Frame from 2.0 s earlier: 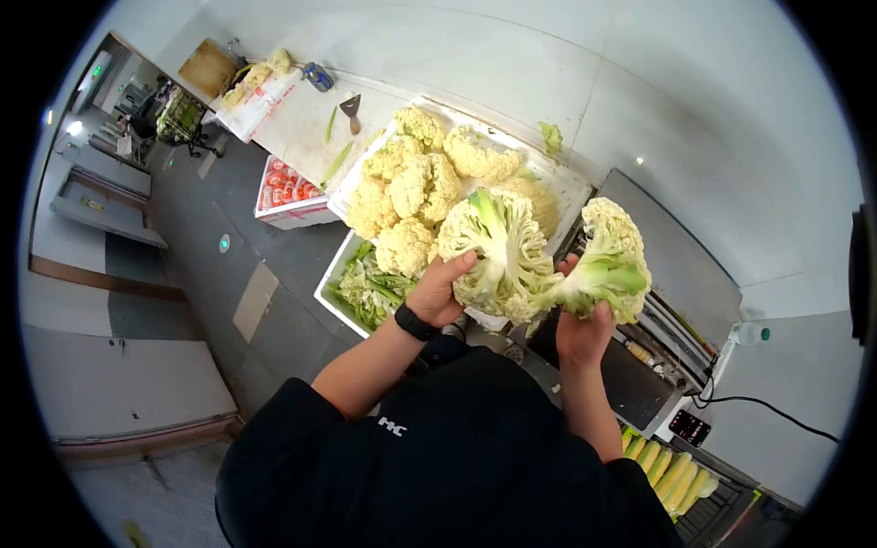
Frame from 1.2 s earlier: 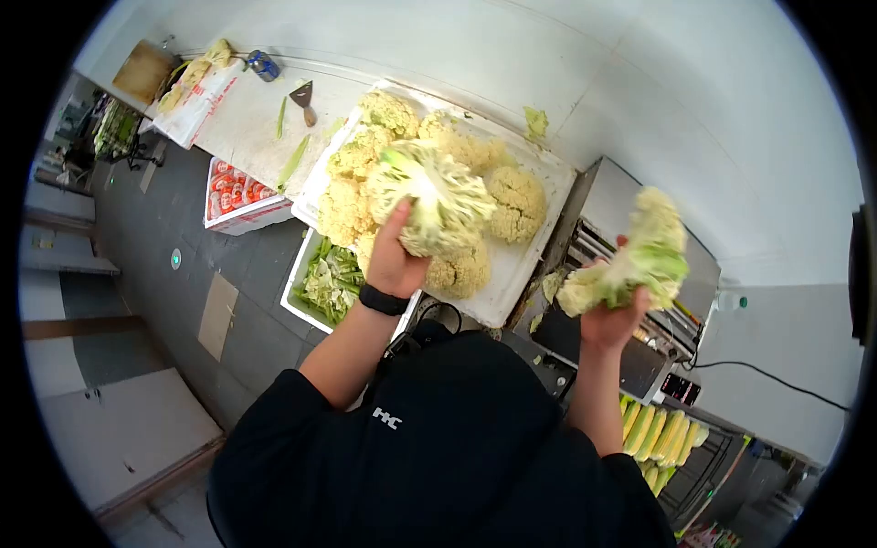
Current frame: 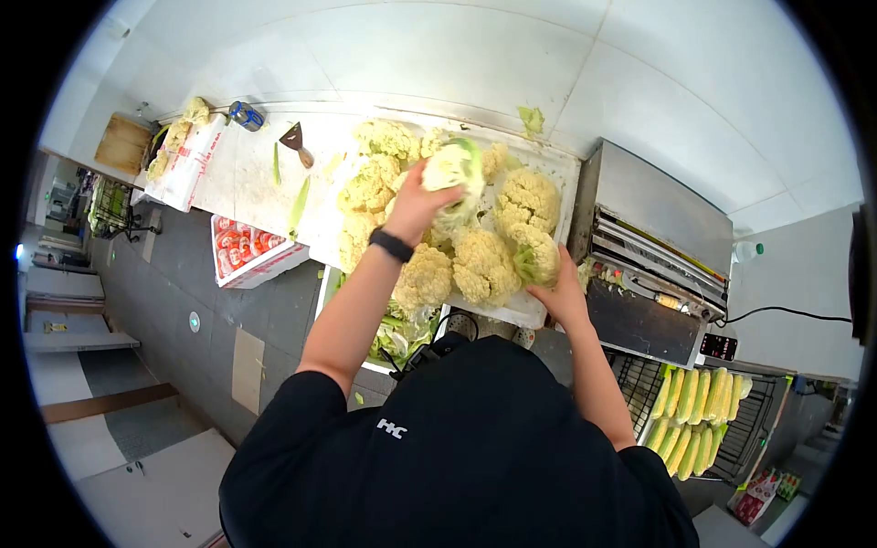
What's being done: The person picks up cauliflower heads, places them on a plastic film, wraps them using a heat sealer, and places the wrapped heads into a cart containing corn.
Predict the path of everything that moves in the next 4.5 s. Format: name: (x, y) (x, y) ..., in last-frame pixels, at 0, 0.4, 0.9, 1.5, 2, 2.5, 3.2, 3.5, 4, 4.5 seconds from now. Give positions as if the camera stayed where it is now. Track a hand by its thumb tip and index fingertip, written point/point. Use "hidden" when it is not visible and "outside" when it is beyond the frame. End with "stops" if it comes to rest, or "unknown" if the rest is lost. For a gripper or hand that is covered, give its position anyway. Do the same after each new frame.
large cut cauliflower piece: (454, 174) (501, 184) (484, 204) stops
round cauliflower head: (158, 164) (158, 164) (158, 164) (158, 164) (158, 164) (158, 164) (158, 164) (158, 164) (161, 166) (129, 160)
left hand: (458, 185)/(442, 159) (505, 201)/(484, 159) (466, 260)/(470, 255) (301, 480)/(280, 471) (240, 489)/(227, 481) (149, 394)/(146, 386) (103, 291)/(104, 284) (101, 251)/(104, 245) (115, 198)/(119, 192) (132, 157)/(140, 154)
right hand: (531, 287)/(562, 241) (530, 290)/(556, 249) (604, 270)/(572, 259) (364, 446)/(344, 429) (255, 445)/(246, 432) (164, 346)/(162, 333) (131, 227)/(134, 216) (141, 173)/(149, 162) (157, 163)/(170, 153) (118, 166)/(121, 147)

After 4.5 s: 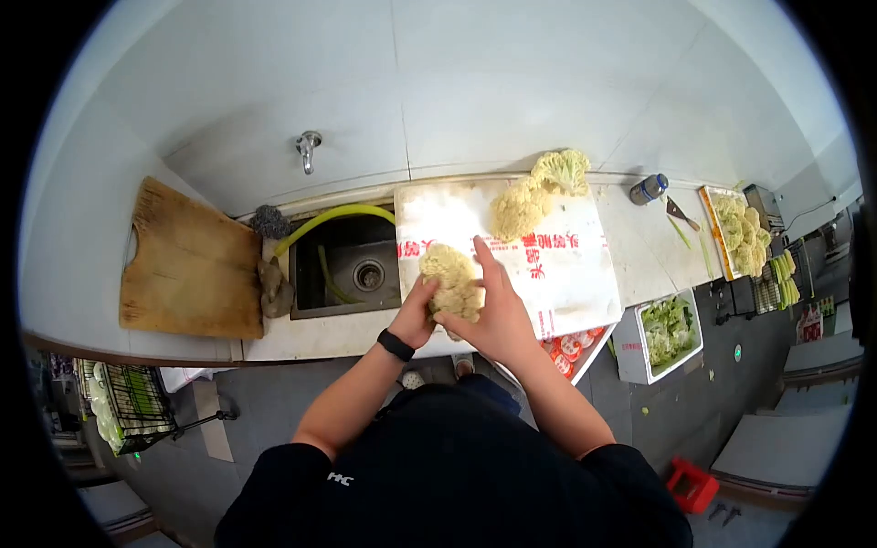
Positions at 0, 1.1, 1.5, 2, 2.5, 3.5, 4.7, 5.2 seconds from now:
round cauliflower head: (449, 281) (384, 281) (379, 300) (569, 406) (689, 488) (782, 376) (756, 232) (749, 231)
oblong cauliflower head: (521, 208) (516, 213) (532, 275) (624, 455) (658, 540) (772, 431) (759, 230) (741, 226)
left hand: (436, 274)/(449, 263) (328, 272)/(371, 248) (318, 289)/(368, 263) (559, 378)/(592, 375) (716, 464)/(711, 475) (792, 362)/(793, 364) (768, 226)/(760, 223) (765, 218)/(752, 221)
right hand: (454, 305)/(487, 236) (536, 205)/(522, 205) (564, 281)/(540, 261) (637, 486)/(632, 454) outside/(672, 541) (781, 440)/(779, 427) (777, 230)/(771, 226) (764, 228)/(757, 225)

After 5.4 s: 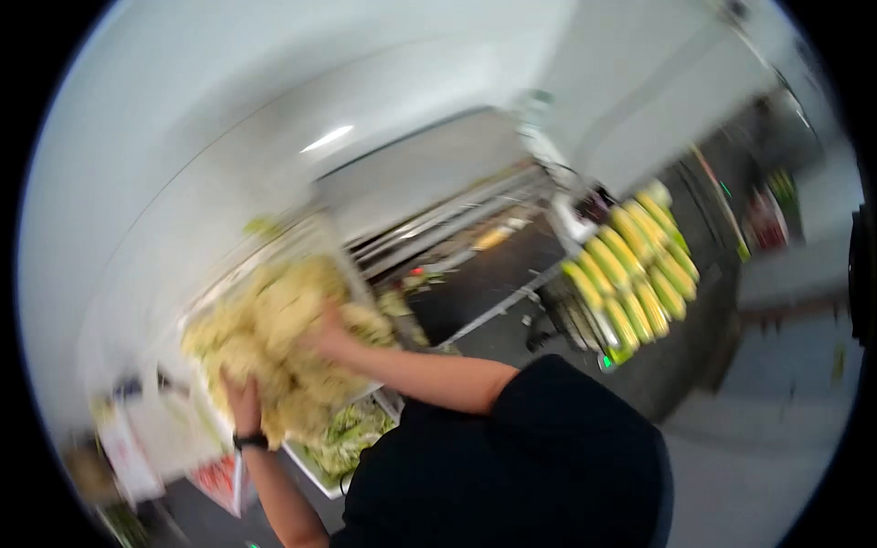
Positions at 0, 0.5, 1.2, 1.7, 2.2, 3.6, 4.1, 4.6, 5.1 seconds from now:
oblong cauliflower head: (296, 307) (297, 325) stops
fan-shaped cauliflower half: (104, 417) (104, 417) (104, 417) (104, 417) (104, 417) (97, 426) hidden hidden outside
left hand: (244, 374)/(222, 363) (240, 453)/(218, 441) outside outside outside (110, 506)/(113, 504) unknown
right hand: (302, 339)/(325, 296) (305, 428)/(281, 381) outside outside outside (100, 430)/(100, 426) unknown

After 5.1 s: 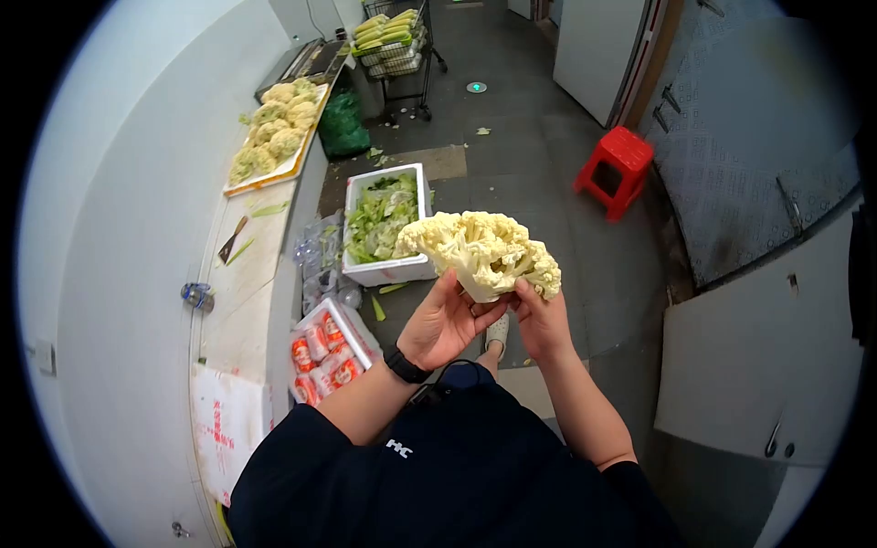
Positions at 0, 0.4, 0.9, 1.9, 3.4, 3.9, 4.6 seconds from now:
fan-shaped cauliflower half: (481, 255) (538, 89) (497, 17) (360, 5) (281, 59) stops
left hand: (449, 262)/(486, 253) (529, 114)/(525, 106) (497, 18)/(490, 26) (369, 2)/(364, 6) (297, 45)/(296, 49) (278, 56)/(267, 60) (280, 57)/(273, 65)
right hand: (517, 277)/(527, 243) (570, 90)/(547, 90) (516, 9)/(503, 16) outside (274, 56)/(270, 66) (284, 48)/(274, 51) (285, 47)/(279, 49)

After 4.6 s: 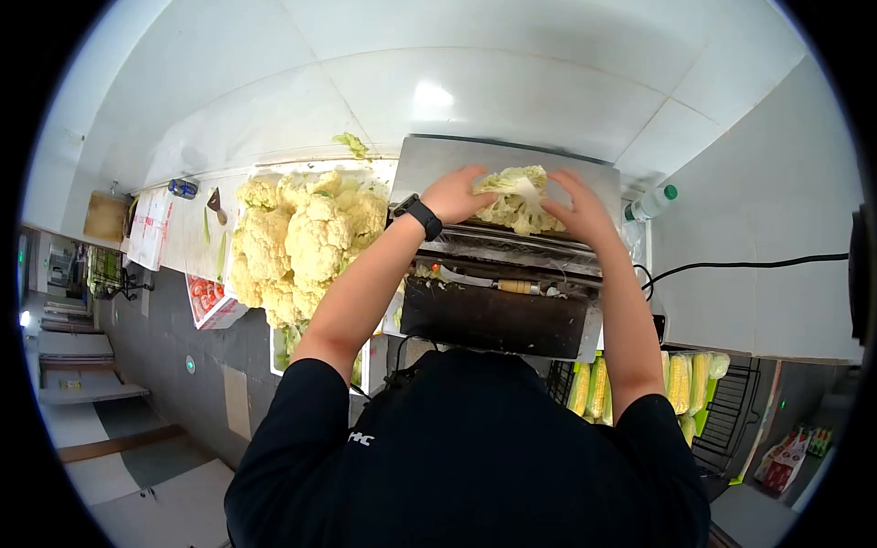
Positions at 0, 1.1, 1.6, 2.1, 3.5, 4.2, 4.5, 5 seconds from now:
clear plastic film: hidden (528, 253) (519, 251) (501, 248) (502, 248) (523, 244) stops
left hand: (492, 191)/(480, 168) (451, 251)/(451, 247) (441, 236)/(439, 234) (430, 243)/(433, 239) (430, 238)/(432, 236) (432, 221)/(432, 218) stops
right hand: (545, 197)/(553, 169) (609, 275)/(612, 267) (596, 272)/(597, 265) (566, 260)/(570, 259) (572, 264)/(571, 259) (622, 228)/(622, 218) (607, 246)/(607, 234) (607, 239)/(609, 234)

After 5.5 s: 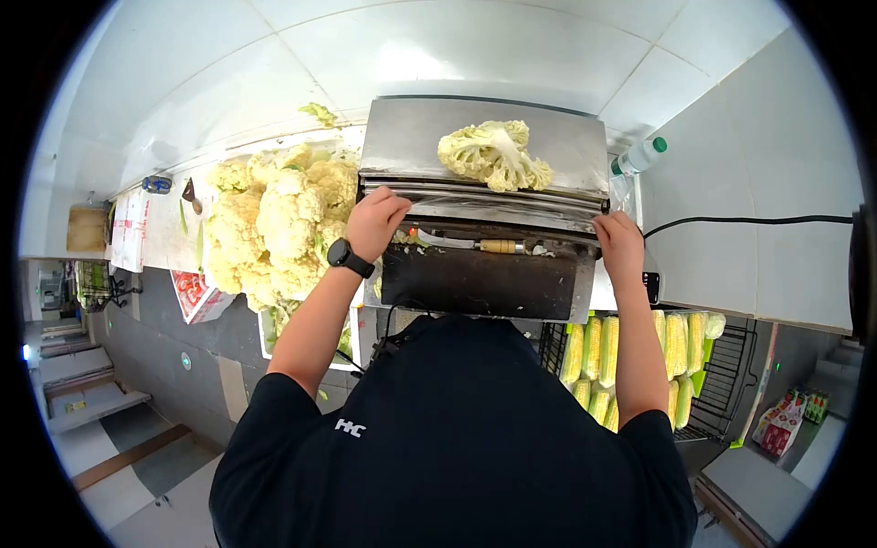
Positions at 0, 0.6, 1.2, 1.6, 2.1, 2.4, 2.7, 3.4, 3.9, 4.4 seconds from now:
clear plastic film: (500, 211) (491, 241) (506, 107) (499, 140) (494, 145) (528, 149) (518, 150) (506, 155) stops
left hand: (405, 205)/(405, 203) (368, 254)/(368, 249) (394, 52)/(394, 56) (423, 96)/(416, 98) (406, 126)/(401, 122) (491, 119)/(483, 112) (502, 120)/(488, 123) (511, 109)/(505, 117) (485, 107)/(480, 117) (470, 115)/(466, 126)
right hand: (596, 223)/(598, 220) (630, 278)/(634, 273) (622, 86)/(621, 92) (576, 109)/(583, 111) (576, 124)/(584, 124) (596, 136)/(602, 133) (563, 105)/(565, 92) (521, 100)/(513, 115) (541, 111)/(539, 115) (542, 121)/(543, 137)

